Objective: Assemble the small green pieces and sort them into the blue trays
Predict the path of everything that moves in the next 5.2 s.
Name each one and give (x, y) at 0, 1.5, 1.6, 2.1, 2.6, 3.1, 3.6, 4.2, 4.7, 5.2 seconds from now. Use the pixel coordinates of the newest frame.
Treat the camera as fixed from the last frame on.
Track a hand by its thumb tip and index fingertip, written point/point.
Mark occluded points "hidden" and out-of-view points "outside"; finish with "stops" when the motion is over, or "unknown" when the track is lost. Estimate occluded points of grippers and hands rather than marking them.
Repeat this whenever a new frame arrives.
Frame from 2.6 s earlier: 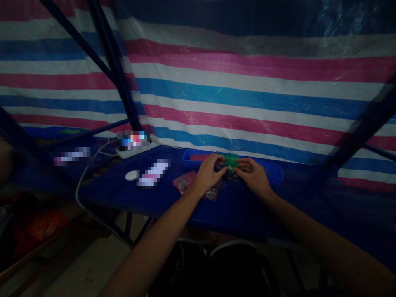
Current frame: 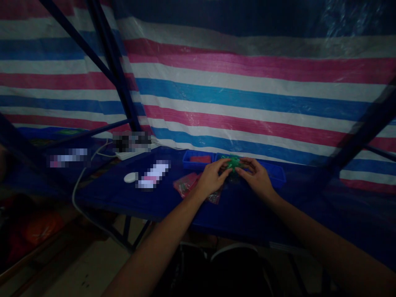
small green plastic piece: (234, 163) (236, 167) (235, 165) (233, 163) (232, 165) (233, 165) (247, 151) hidden hidden hidden
left hand: (232, 170)/(233, 161) (234, 169)/(238, 167) (233, 170)/(236, 167) (236, 174)/(234, 165) (231, 173)/(232, 174) (234, 173)/(236, 172) (226, 169)/(225, 169) (231, 178)/(232, 165) (231, 175)/(229, 173) (231, 172)/(232, 168)
right hand: (238, 169)/(241, 161) (240, 173)/(238, 169) (240, 173)/(237, 170) (239, 170)/(235, 173) (239, 169)/(236, 169) (243, 166)/(239, 165) (246, 165)/(248, 150) (237, 171)/(232, 162) (239, 169)/(237, 162) (234, 174)/(234, 166)

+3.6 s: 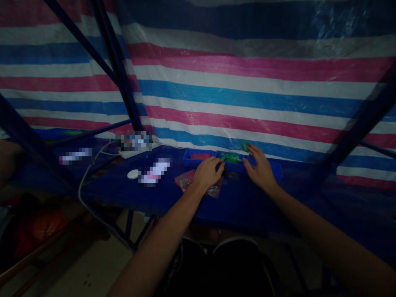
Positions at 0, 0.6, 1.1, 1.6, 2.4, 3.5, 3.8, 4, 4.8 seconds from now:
left hand: (225, 164)/(224, 166) (230, 173)/(231, 161) (230, 171)/(228, 169) (230, 167)/(230, 164) (229, 164)/(232, 163) (232, 167)/(233, 167) (233, 169)/(233, 168) (237, 184)/(236, 175) (231, 181)/(234, 177)
right hand: (244, 160)/(246, 146) (236, 166)/(231, 158) (238, 165)/(235, 158) (233, 169)/(233, 162) (237, 165)/(238, 159) (237, 165)/(236, 158) (241, 164)/(239, 161) (258, 154)/(255, 152) (264, 150)/(264, 153)

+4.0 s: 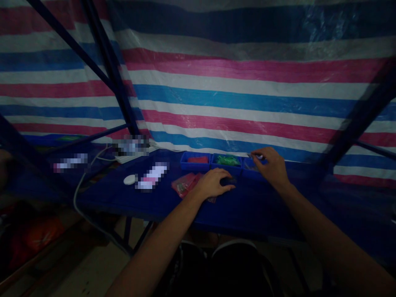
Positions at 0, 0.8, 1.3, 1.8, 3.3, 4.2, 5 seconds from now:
left hand: (235, 188)/(234, 179) (229, 184)/(231, 180) (233, 188)/(234, 179) (227, 179)/(232, 177) (228, 174)/(232, 164) (230, 176)/(232, 164) (233, 172)/(234, 168)
right hand: (254, 157)/(251, 155) (260, 152)/(261, 155) (250, 164)/(251, 166) (250, 160)/(250, 161) (234, 172)/(234, 165) stops

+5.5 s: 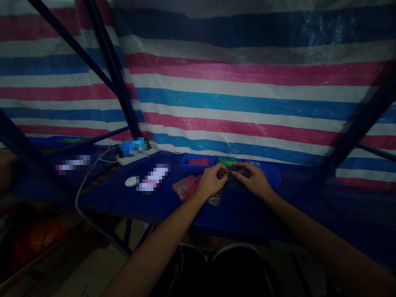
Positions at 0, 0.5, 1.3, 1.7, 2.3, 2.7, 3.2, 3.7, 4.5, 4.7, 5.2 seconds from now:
left hand: (227, 175)/(229, 173) (228, 171)/(228, 163) (229, 175)/(233, 174) (235, 190)/(236, 181) (230, 184)/(234, 181) (229, 177)/(233, 165) (231, 177)/(234, 166) (230, 177)/(233, 168) (230, 177)/(232, 178) stops
right hand: (235, 174)/(233, 167) (237, 170)/(239, 164) (236, 173)/(235, 166) (254, 163)/(251, 161) (245, 166)/(246, 167) (235, 178)/(232, 168) (235, 176)/(235, 171) (236, 174)/(233, 170) (234, 177)/(234, 170) stops

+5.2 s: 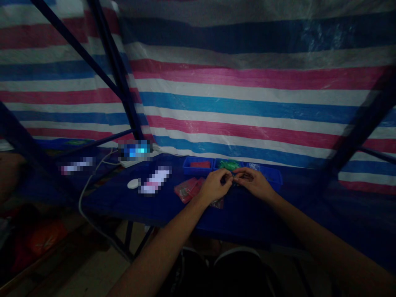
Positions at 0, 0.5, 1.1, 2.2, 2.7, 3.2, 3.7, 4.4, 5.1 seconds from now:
left hand: (233, 179)/(233, 180) (234, 178)/(234, 179) (233, 178)/(233, 179) (237, 179)/(237, 177) (231, 175)/(234, 175) (236, 182)/(234, 179) (234, 189)/(235, 185) (229, 174)/(230, 177) (231, 177)/(231, 180)
right hand: (236, 180)/(234, 173) (236, 180)/(235, 173) (236, 180)/(235, 175) (237, 179)/(236, 175) (239, 174)/(239, 167) (240, 173)/(240, 171) (268, 157)/(264, 156) (234, 189)/(231, 183) (230, 194)/(225, 194)

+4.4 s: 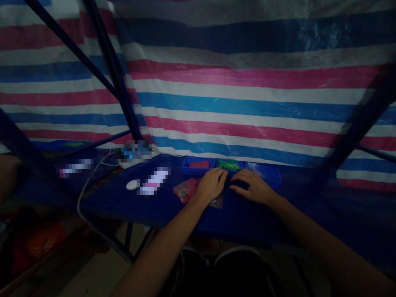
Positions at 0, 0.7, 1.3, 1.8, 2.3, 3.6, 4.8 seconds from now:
pink plastic bag of small metal parts: (217, 200) (217, 200) (220, 198) (222, 199) (225, 197) (232, 175) (232, 175)
left hand: (228, 174)/(229, 177) (229, 177)/(230, 180) (229, 177)/(229, 180) (229, 178)/(229, 180) (229, 178)/(230, 180) (229, 177)/(229, 163) (236, 183)/(232, 178)
right hand: (233, 188)/(230, 183) (229, 194)/(223, 193) (229, 192)/(224, 192) (230, 191)/(225, 190) (229, 193)/(226, 186) (234, 179)/(234, 175) (234, 177)/(234, 177)

